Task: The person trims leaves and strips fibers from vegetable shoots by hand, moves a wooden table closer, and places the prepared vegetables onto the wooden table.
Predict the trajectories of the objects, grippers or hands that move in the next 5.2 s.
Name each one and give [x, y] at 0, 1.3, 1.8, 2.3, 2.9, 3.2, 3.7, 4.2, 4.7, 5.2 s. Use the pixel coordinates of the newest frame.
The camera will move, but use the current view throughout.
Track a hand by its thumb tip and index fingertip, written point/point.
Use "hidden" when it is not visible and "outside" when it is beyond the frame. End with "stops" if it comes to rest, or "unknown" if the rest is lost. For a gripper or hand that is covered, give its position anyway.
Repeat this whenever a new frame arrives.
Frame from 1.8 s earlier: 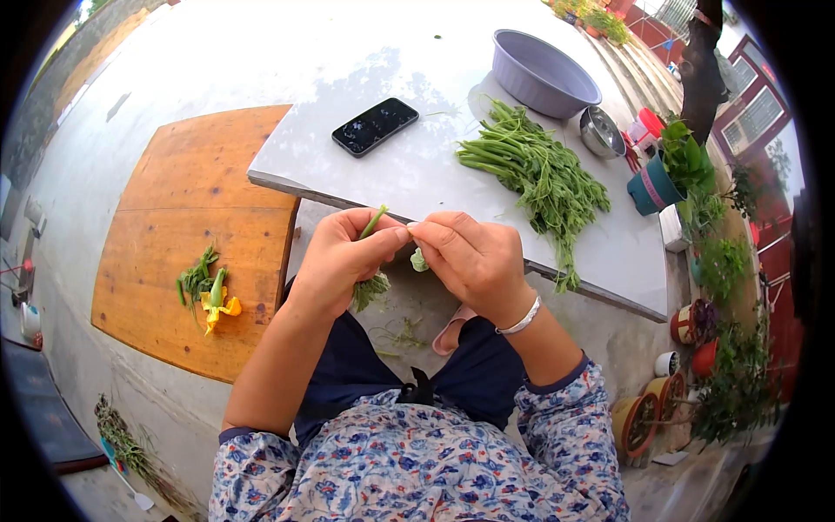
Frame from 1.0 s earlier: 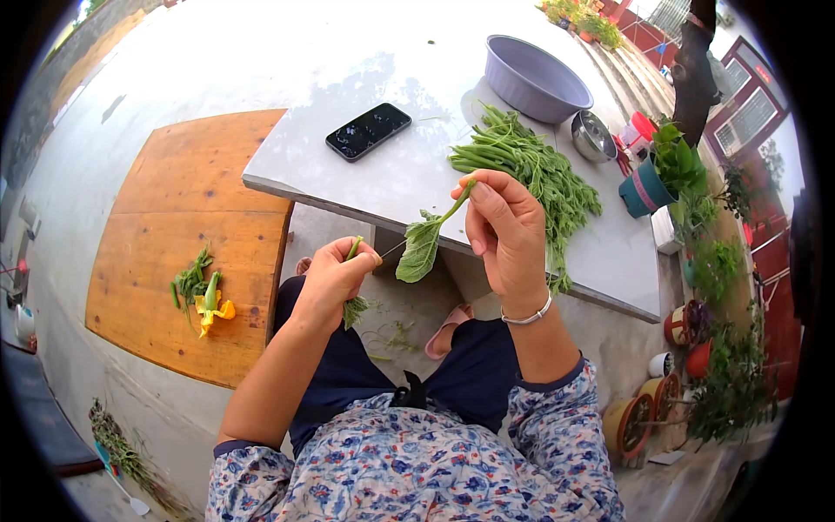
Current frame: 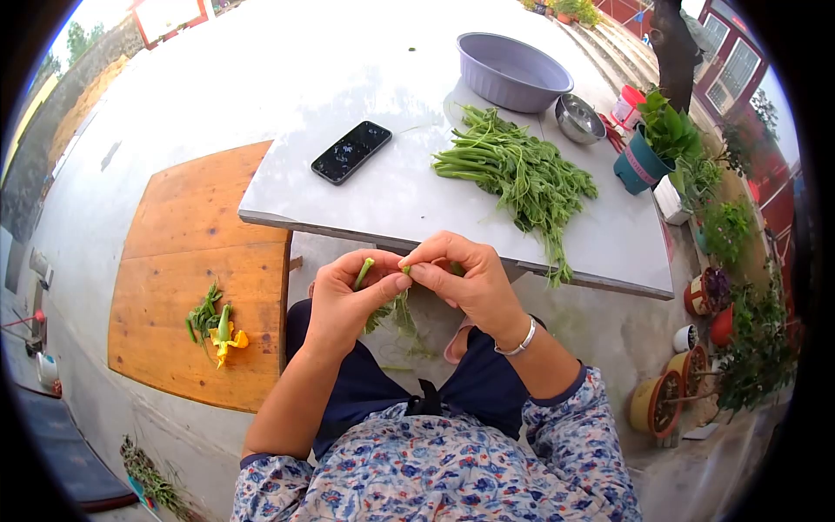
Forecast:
green shoot with a leafy tip: [368, 295] [353, 295] [334, 291] [295, 280] [362, 303] [355, 297] [372, 290] [350, 289] [360, 287] [356, 269]
green stalk with a broad leaf: [403, 301] [380, 294] [363, 273] [316, 250] [387, 287] [429, 285] [427, 269] [438, 271] [438, 284] [437, 291]
left hand: [404, 280]/[400, 263] [379, 267]/[378, 263] [329, 248]/[335, 244] [267, 225]/[281, 228] [367, 260]/[376, 259] [331, 249]/[375, 240] [382, 281]/[396, 286] [379, 280]/[375, 270] [389, 284]/[383, 273] [316, 241]/[331, 236]
right hand: [418, 273]/[409, 267] [393, 261]/[386, 270] [405, 290]/[403, 294] [453, 318]/[453, 315] [420, 268]/[421, 249] [435, 236]/[413, 236] [384, 264]/[379, 259] [398, 269]/[394, 268] [403, 272]/[402, 278] [413, 303]/[412, 302]

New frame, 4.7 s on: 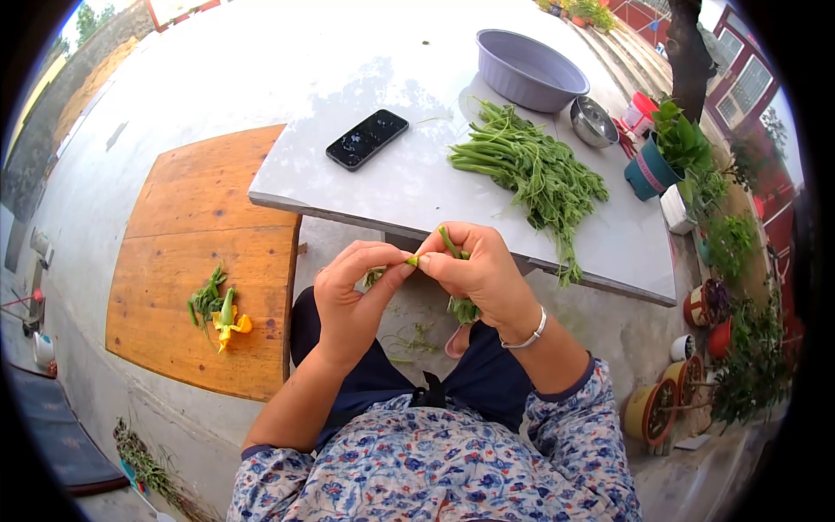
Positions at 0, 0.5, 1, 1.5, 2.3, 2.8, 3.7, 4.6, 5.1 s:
green shoot with a leafy tip: [380, 273] [375, 255] [345, 244] [384, 283] [379, 264] [337, 258] [268, 287] [179, 284] hidden
green stalk with a broad leaf: [459, 274] [455, 281] [462, 311] [442, 251] [435, 273] [420, 314] [312, 257] hidden hidden
left hand: [408, 271]/[403, 260] [336, 224]/[351, 220] [312, 208]/[329, 202] [378, 234]/[389, 239] [358, 244]/[373, 243] [306, 236]/[320, 231] [251, 279]/[264, 266] [182, 285]/[178, 275] [237, 287]/[229, 268]
right hand: [425, 259]/[422, 266] [431, 292]/[429, 291] [454, 313]/[461, 313] [399, 237]/[392, 235] [392, 270]/[391, 272] [377, 291]/[370, 303] [281, 257]/[279, 254] [221, 262]/[218, 258] [457, 175]/[451, 170]

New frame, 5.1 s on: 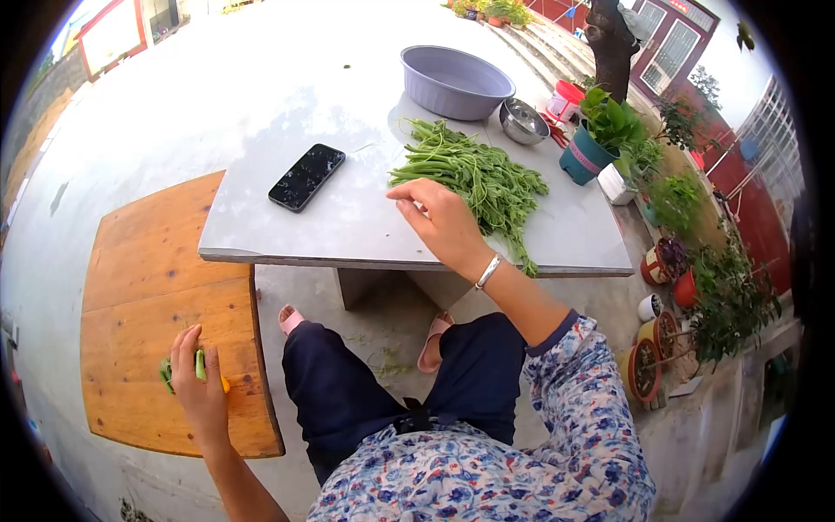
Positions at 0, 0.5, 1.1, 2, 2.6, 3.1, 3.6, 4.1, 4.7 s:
curved green shoot with small leaves: hidden [462, 171] [539, 92] [355, 414] [393, 391] [334, 329] [320, 311] [326, 400] [358, 397]
left hand: [210, 351]/[197, 333] [362, 351]/[361, 338] [393, 355]/[396, 341] [370, 408]/[362, 398] [392, 393]/[393, 381] [336, 330]/[326, 313] [315, 304]/[312, 290] [293, 380]/[298, 368] [325, 379]/[323, 370]
right hand: [404, 202]/[397, 198] [451, 176]/[447, 162] [557, 81]/[547, 78] [384, 405]/[380, 391] [411, 382]/[403, 378] [340, 319]/[336, 324] [320, 295]/[324, 294] [312, 376]/[319, 372] [341, 379]/[345, 374]

